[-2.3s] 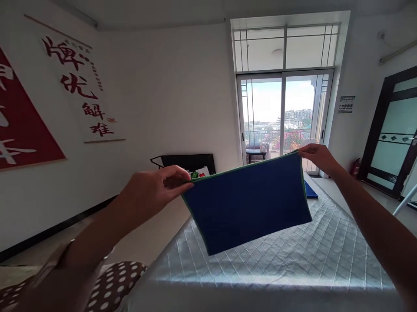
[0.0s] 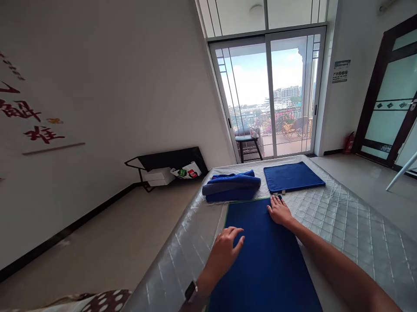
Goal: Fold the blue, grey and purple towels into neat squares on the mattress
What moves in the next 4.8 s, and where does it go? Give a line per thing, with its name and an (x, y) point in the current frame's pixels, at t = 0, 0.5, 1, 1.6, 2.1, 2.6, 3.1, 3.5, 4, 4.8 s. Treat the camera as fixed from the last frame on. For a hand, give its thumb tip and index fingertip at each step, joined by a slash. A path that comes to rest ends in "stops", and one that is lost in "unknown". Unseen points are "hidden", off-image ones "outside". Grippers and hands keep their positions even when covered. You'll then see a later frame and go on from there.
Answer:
left hand: (242, 235)/(244, 230) (262, 208)/(260, 200) (243, 209)/(240, 201) (242, 209)/(241, 202) (278, 210)/(276, 203) (235, 218)/(229, 210) (232, 216)/(229, 209) (282, 234)/(278, 220) (233, 248)/(224, 233) (237, 247)/(229, 230)
right hand: (268, 205)/(270, 197) (270, 205)/(271, 196) (271, 205)/(273, 196) (273, 209)/(276, 199) (275, 212)/(275, 200) (272, 208)/(275, 197) (275, 222)/(279, 210) (276, 224)/(276, 211) (275, 222)/(278, 210) (279, 262)/(282, 239)

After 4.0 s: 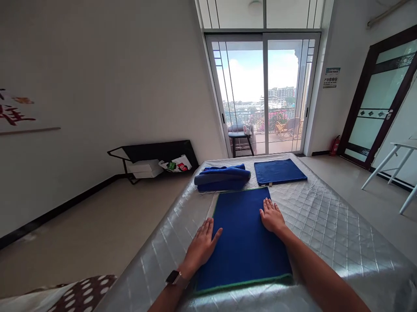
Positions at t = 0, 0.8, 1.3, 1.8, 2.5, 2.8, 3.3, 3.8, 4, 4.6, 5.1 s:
left hand: (221, 230)/(214, 219) (225, 229)/(219, 215) (264, 244)/(257, 227) (219, 266)/(209, 247) (274, 233)/(267, 218) (226, 247)/(219, 231) (221, 258)/(214, 239) (259, 230)/(256, 214) (269, 215)/(265, 204) (226, 211)/(218, 204) (225, 213)/(217, 205)
right hand: (260, 209)/(264, 199) (261, 239)/(266, 223) (264, 243)/(265, 226) (266, 246)/(268, 229) (266, 254)/(270, 235) (266, 254)/(270, 234) (258, 213)/(262, 203) (260, 211)/(264, 201) (262, 214)/(263, 203) (261, 208)/(264, 199) (258, 194)/(262, 187)

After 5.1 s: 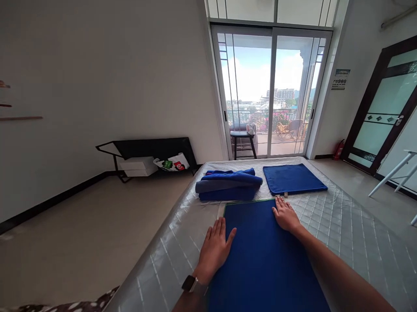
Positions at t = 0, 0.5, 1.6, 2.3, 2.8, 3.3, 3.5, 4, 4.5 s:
left hand: (234, 231)/(223, 219) (274, 210)/(267, 202) (237, 213)/(230, 204) (259, 220)/(251, 210) (238, 224)/(229, 214) (242, 224)/(235, 212) (279, 244)/(272, 227) (234, 287)/(225, 257) (231, 291)/(223, 260)
right hand: (273, 207)/(276, 198) (273, 208)/(274, 198) (278, 220)/(279, 208) (278, 219)/(279, 207) (280, 220)/(281, 208) (284, 243)/(284, 226) (285, 243)/(285, 226) (284, 243)/(286, 226) (295, 297)/(294, 263)

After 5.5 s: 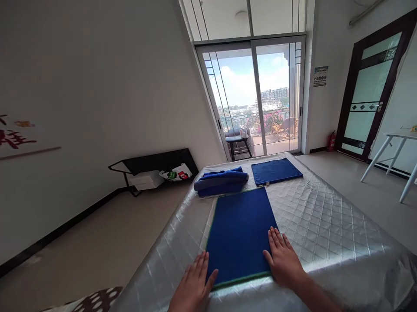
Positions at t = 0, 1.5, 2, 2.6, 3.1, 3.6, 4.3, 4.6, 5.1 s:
blue towel with green trim: (241, 231) (265, 220) (276, 221) (292, 198) (275, 136) (273, 168) stops
blue towel with green trim: (225, 178) (225, 178) (225, 178) (225, 178) (225, 178) (225, 178) (225, 178) (223, 176) (206, 145)
right hand: (263, 249)/(265, 231) (292, 178)/(291, 179) (334, 178)/(331, 176) (344, 161)/(347, 160) (310, 117)/(311, 118) (301, 169)/(302, 170) (275, 171)/(275, 171) (244, 177)/(244, 171) (217, 141)/(217, 137)

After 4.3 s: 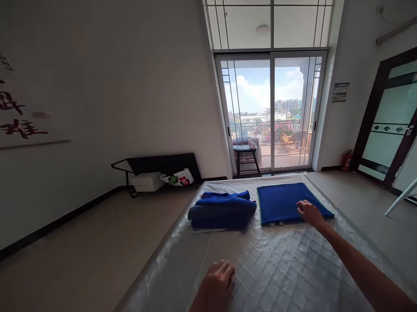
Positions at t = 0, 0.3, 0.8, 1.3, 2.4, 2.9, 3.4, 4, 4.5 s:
blue towel with green trim: (227, 204) (226, 203) (205, 178) outside hidden outside outside (259, 305) (260, 310)
left hand: (228, 272)/(235, 274) (206, 280)/(211, 285) (199, 271)/(208, 269) (217, 288)/(213, 304) unknown
right hand: (292, 205)/(292, 203) (253, 209)/(253, 199) (225, 173)/(227, 166) outside unknown

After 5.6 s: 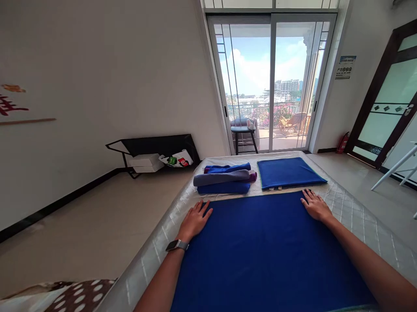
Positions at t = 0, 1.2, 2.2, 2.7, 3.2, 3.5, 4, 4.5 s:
left hand: (209, 210)/(208, 201) (212, 214)/(204, 206) (276, 223)/(268, 209) (208, 232)/(198, 220) (221, 227)/(211, 215) (287, 239)/(277, 219) (197, 253)/(195, 237) (196, 254)/(194, 239)
right hand: (301, 198)/(302, 190) (302, 197)/(303, 189) (305, 205)/(307, 196) (307, 205)/(308, 196) (317, 222)/(318, 210) (317, 222)/(317, 210) (317, 221)/(317, 209) (335, 252)/(332, 232)

